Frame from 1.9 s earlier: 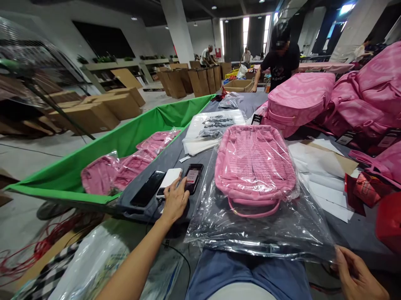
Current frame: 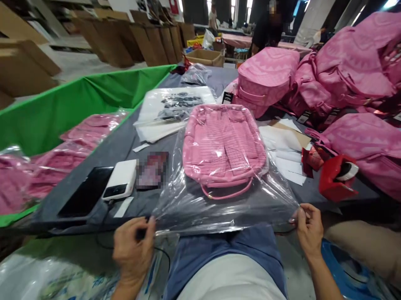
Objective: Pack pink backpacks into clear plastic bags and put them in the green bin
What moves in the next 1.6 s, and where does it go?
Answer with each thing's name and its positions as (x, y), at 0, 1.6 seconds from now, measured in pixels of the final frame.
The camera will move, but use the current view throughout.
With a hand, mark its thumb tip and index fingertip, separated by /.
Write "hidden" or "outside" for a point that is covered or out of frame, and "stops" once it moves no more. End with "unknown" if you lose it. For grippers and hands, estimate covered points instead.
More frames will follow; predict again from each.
left hand: (155, 222)/(151, 228) (160, 214)/(163, 223)
right hand: (297, 207)/(299, 206) (279, 195)/(278, 202)

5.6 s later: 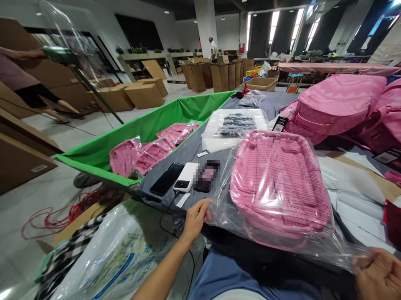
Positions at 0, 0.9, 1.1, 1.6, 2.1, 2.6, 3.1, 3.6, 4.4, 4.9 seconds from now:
pink backpack in clear plastic bag: (278, 187) (275, 186) (274, 186) (275, 186) (279, 182) (276, 180) (272, 177) (273, 178) (276, 180) (273, 179)
left hand: (206, 202)/(211, 204) (202, 241)/(206, 215) (201, 218)/(205, 219) (249, 223)/(245, 207) (280, 220)/(279, 223) (284, 217)/(272, 220) (288, 220)/(272, 220) unknown

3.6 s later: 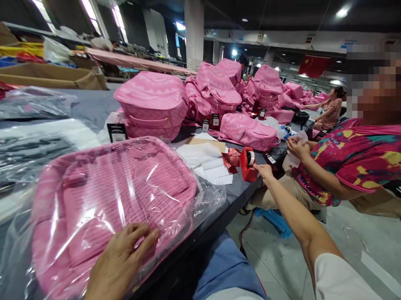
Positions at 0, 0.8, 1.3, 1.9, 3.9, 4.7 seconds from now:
pink backpack in clear plastic bag: (119, 205) (125, 203) (122, 204) (128, 203) (123, 208) (122, 204)
right hand: (252, 163)/(255, 167) (204, 195)/(214, 193) (177, 203)/(176, 192) (179, 225)/(180, 215) (227, 174)/(233, 182) (132, 226)/(128, 224)

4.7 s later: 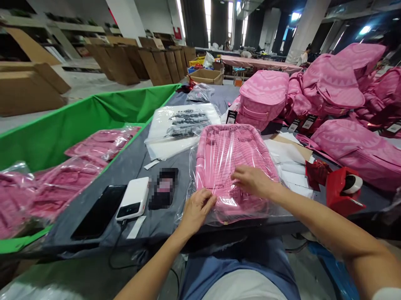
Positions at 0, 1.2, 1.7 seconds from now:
pink backpack in clear plastic bag: (233, 168) (245, 170) (236, 163)
left hand: (217, 196)/(210, 206) (216, 183)/(209, 172) (210, 208)/(218, 200)
right hand: (232, 185)/(231, 183) (255, 211)/(275, 188) (273, 211)/(289, 189)

